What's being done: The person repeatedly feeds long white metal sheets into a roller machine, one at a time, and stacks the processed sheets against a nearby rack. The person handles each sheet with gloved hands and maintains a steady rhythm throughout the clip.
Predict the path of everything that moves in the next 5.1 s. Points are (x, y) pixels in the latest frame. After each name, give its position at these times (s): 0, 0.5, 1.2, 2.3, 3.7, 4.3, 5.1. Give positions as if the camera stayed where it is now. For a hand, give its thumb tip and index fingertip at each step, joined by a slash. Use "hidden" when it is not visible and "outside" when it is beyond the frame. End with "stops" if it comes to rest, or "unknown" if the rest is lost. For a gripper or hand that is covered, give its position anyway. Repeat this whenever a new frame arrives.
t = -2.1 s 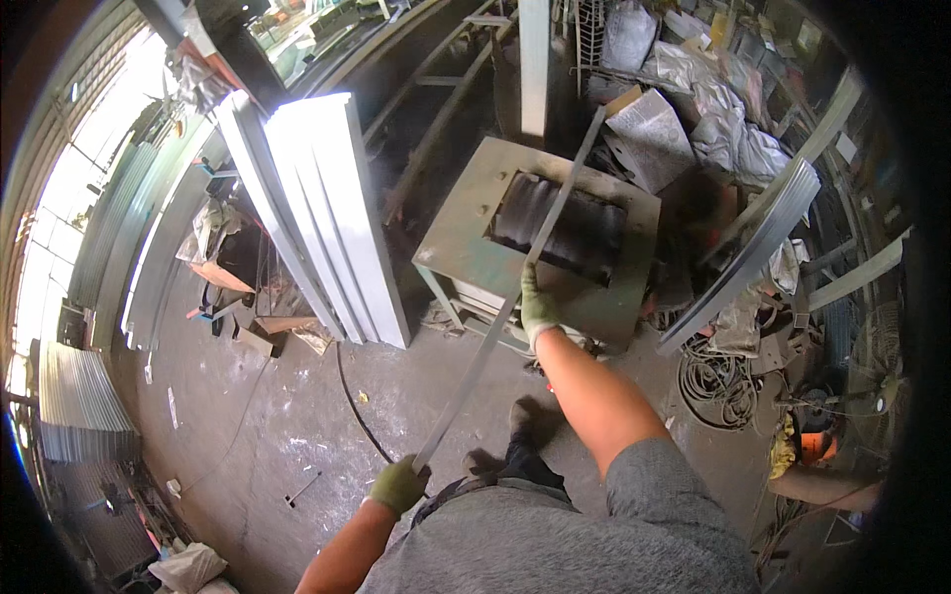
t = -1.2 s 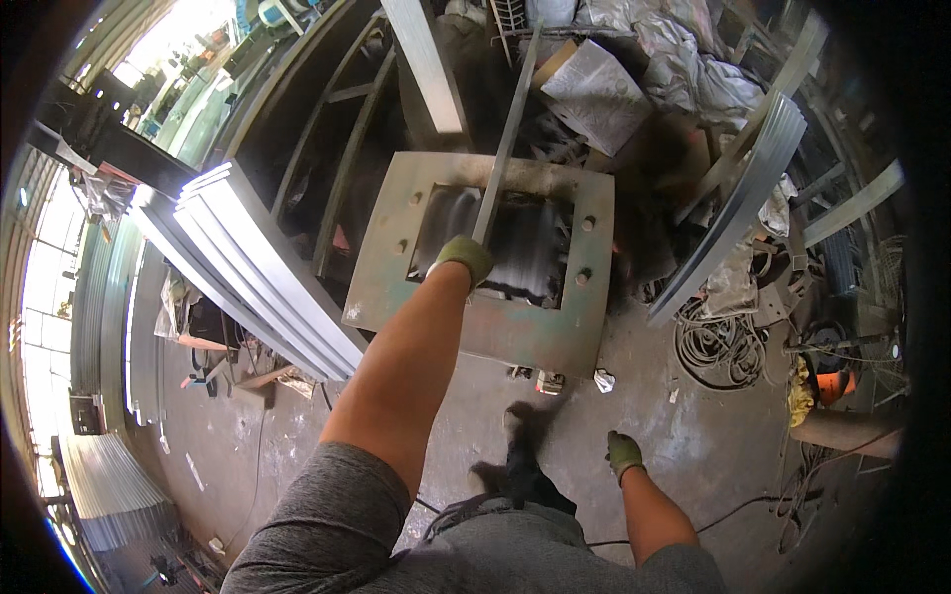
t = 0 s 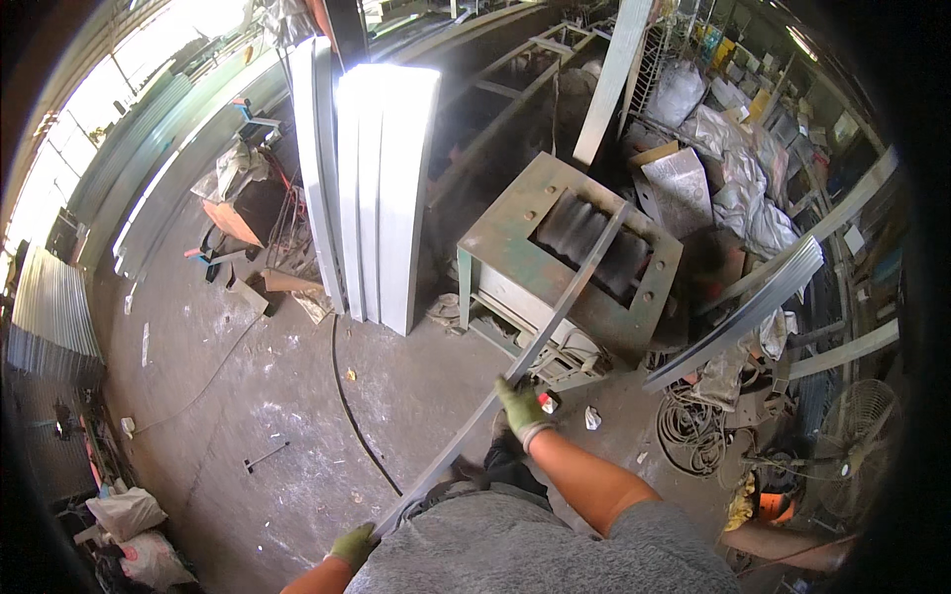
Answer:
long flat silver metal bar: (517, 371) (528, 344) (560, 328) (516, 401) (597, 253) (618, 220) (618, 235)
left hand: (376, 538)/(372, 531) (405, 492)/(397, 488) (484, 427)/(467, 444) (399, 526)/(400, 532) (546, 346)/(527, 347) (560, 319)/(554, 315) (586, 326)/(572, 324)
right hand: (497, 377)/(504, 374) (537, 304)/(572, 290) (576, 251)/(592, 241) (506, 376)/(527, 355) (570, 286)/(580, 269) (583, 273)/(589, 258) (591, 272)/(598, 255)

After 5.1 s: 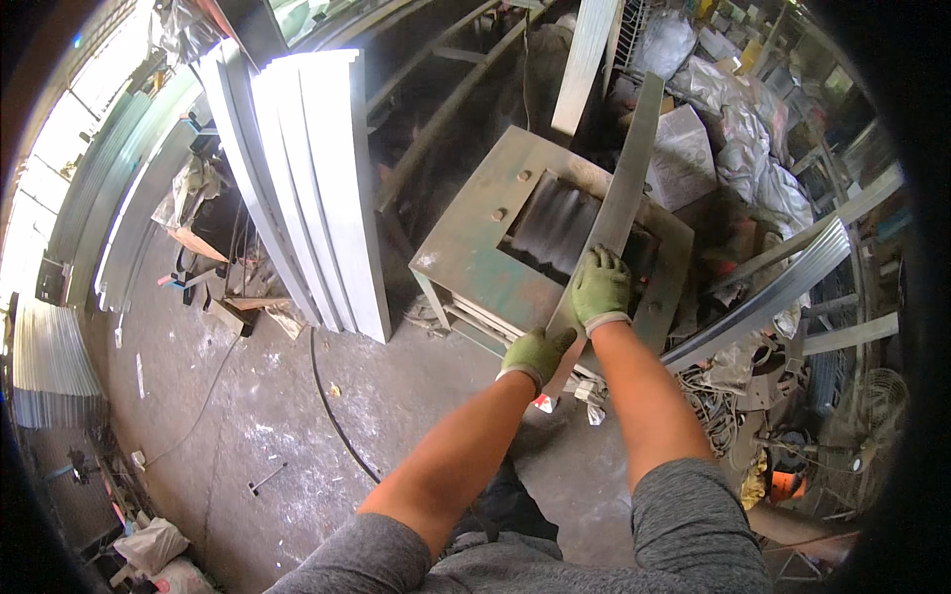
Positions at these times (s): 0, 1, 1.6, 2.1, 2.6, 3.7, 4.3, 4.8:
long flat silver metal bar: (614, 226) (613, 208) (596, 249) (572, 302) (506, 411) (540, 334) (485, 419) (468, 423)
left hand: (578, 345)/(562, 338) (553, 309)/(547, 303) (520, 399)/(494, 405) (497, 451)/(475, 451) (412, 524)/(409, 530) (430, 506)/(426, 477) (385, 566)/(388, 549) (367, 569)/(362, 547)
right hand: (582, 272)/(590, 251) (580, 246)/(588, 228) (552, 268)/(556, 253) (525, 324)/(530, 315) (444, 448)/(450, 436) (462, 379)/(489, 381) (394, 494)/(420, 496) (380, 503)/(405, 502)

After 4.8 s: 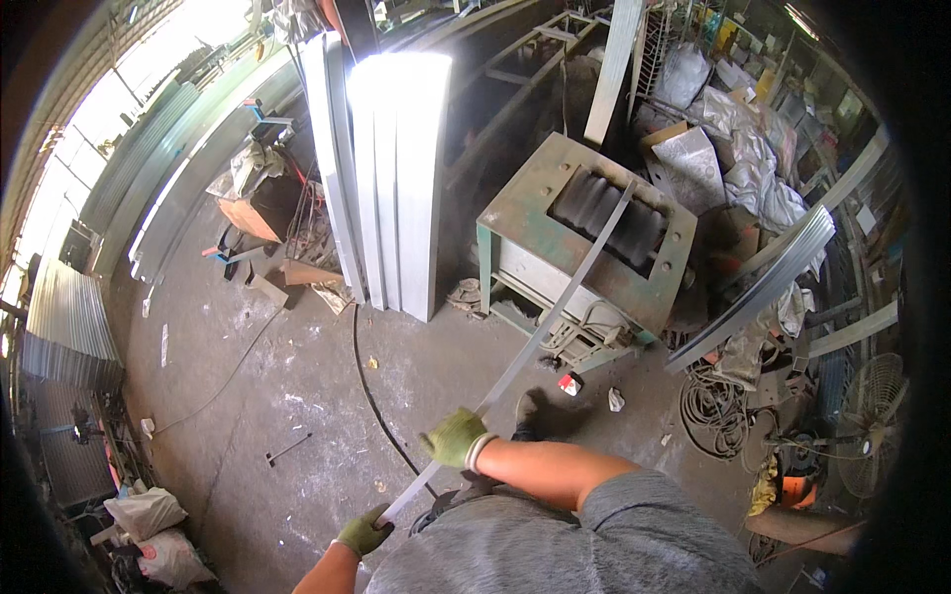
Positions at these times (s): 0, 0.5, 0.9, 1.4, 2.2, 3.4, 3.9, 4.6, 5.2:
long flat silver metal bar: (508, 374) (586, 251) (617, 186) (624, 181) (539, 353) (582, 290) (553, 340) (518, 397) (589, 268)
left hand: (391, 526)/(388, 505) (499, 384)/(491, 381) (567, 268)/(554, 270) (571, 269)/(560, 271) (413, 515)/(410, 505) (502, 402)/(484, 418) (447, 461)/(442, 473) (383, 543)/(383, 546) (493, 415)/(473, 417)
right hand: (422, 440)/(445, 444) (552, 331)/(560, 310) (617, 450)/(615, 454) (619, 418)/(617, 419) (531, 362)/(537, 342) (584, 235)/(589, 229) (547, 301)/(553, 289) (469, 422)/(478, 400) (567, 283)/(578, 260)

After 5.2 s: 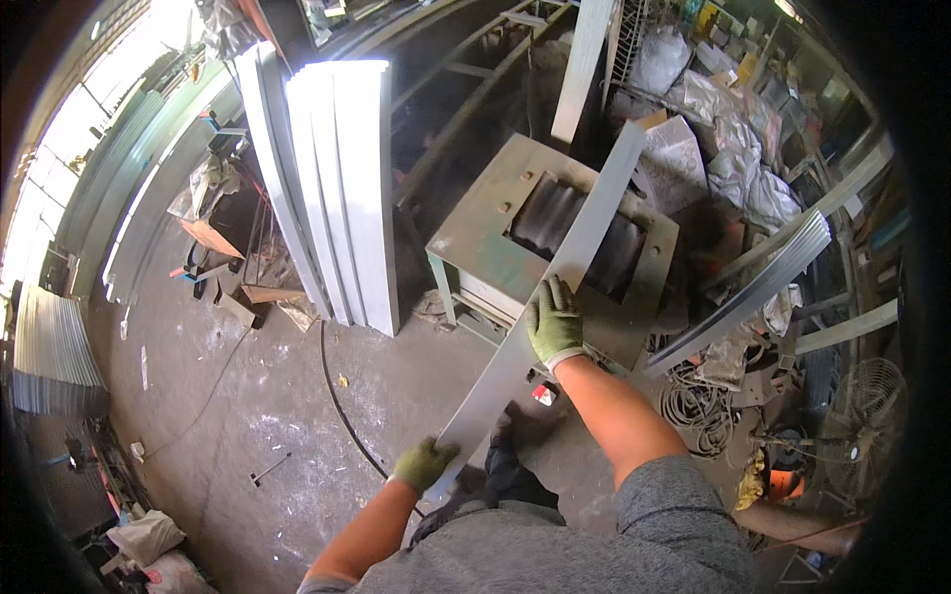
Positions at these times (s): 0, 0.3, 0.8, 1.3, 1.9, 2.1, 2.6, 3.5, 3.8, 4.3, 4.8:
long flat silver metal bar: (556, 290) (589, 231) (609, 187) (607, 199) (596, 236) (581, 260) (603, 209) (576, 258) (576, 284) (526, 358) (486, 416)
left hand: (457, 448)/(439, 447) (525, 348)/(502, 352) (563, 295)/(548, 293) (572, 286)/(547, 291) (549, 343)/(530, 349) (520, 386)/(498, 392) (561, 312)/(538, 316) (510, 398)/(482, 406) (499, 431)/(479, 425) (439, 482)/(429, 490) (390, 538)/(383, 544)
right hand: (530, 307)/(543, 281) (564, 287)/(574, 266) (578, 271)/(584, 258) (582, 237)/(591, 221) (565, 287)/(575, 263) (538, 332)/(552, 307) (573, 259)/(581, 242) (557, 249)/(564, 241) (551, 278)/(557, 265) (501, 363)/(505, 343) (439, 451)/(447, 430)

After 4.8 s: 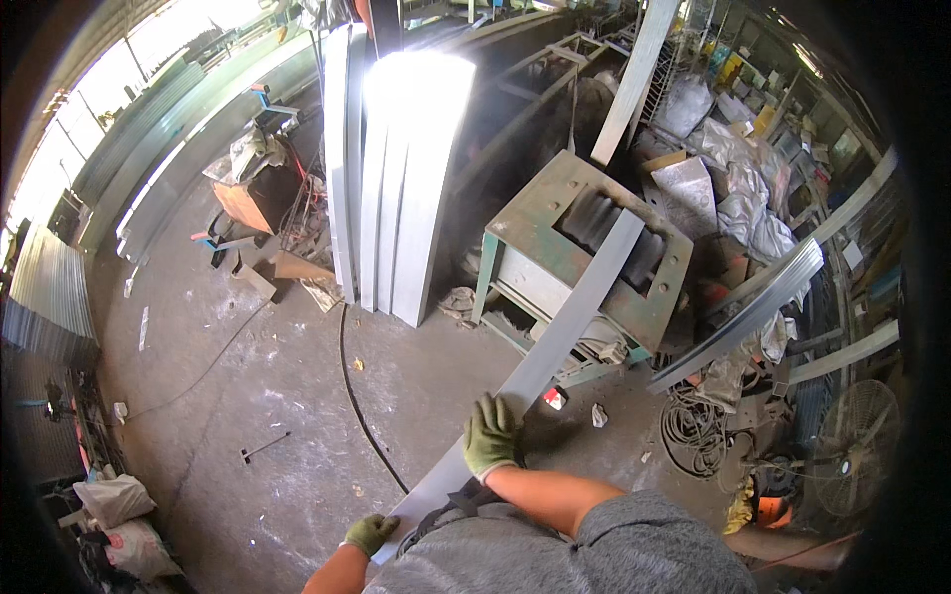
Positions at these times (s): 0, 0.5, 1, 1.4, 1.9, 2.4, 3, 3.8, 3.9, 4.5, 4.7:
long flat silver metal bar: (513, 398) (504, 346) (543, 332) (605, 248) (439, 355) (528, 366) (582, 295) (520, 400) (519, 400) (560, 324) (558, 333)
left hand: (397, 520)/(386, 528) (355, 505)/(337, 513) (348, 469)/(339, 456) (383, 434)/(375, 406) (292, 421)/(238, 382) (371, 501)/(364, 482) (473, 428)/(465, 420) (405, 532)/(398, 518) (400, 536)/(394, 522) (458, 447)/(452, 437) (449, 465)/(444, 454)
right hand: (468, 425)/(477, 404) (511, 378)/(521, 358) (526, 342)/(520, 334) (558, 320)/(561, 305) (540, 368)/(533, 348) (530, 374)/(517, 366) (595, 282)/(589, 277) (515, 399)/(513, 395) (509, 406)/(508, 402) (578, 301)/(574, 298) (567, 319)/(562, 317)

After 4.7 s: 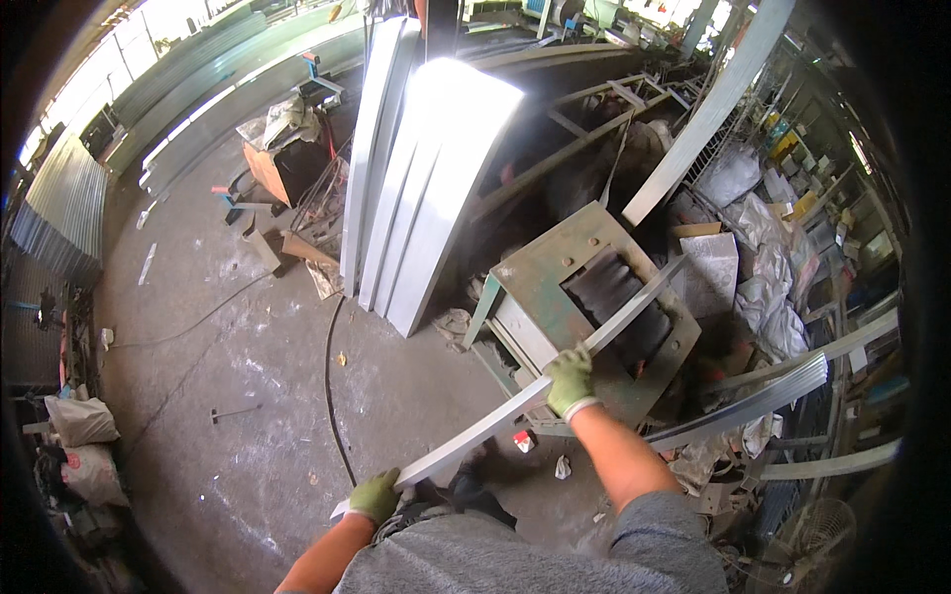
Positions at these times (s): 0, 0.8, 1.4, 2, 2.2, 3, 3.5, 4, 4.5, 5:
long flat silver metal bar: (538, 389) (549, 377) (520, 407) (563, 372) (550, 387) (473, 451) (490, 431) (478, 452) (522, 395) (535, 390)
left hand: (399, 487)/(397, 475) (411, 474)/(408, 464) (360, 515)/(358, 502) (468, 439)/(448, 449) (445, 451)/(429, 462) (346, 514)/(341, 519) (371, 493)/(363, 500) (341, 524)/(339, 528) (408, 463)/(402, 473) (399, 496)/(410, 477)
right hand: (551, 377)/(547, 374) (567, 366)/(561, 360) (501, 418)/(491, 406) (567, 329)/(572, 332) (553, 345)/(559, 348) (443, 439)/(454, 437) (475, 411)/(485, 399) (434, 456)/(446, 442) (517, 368)/(529, 381) (493, 375)/(506, 393)

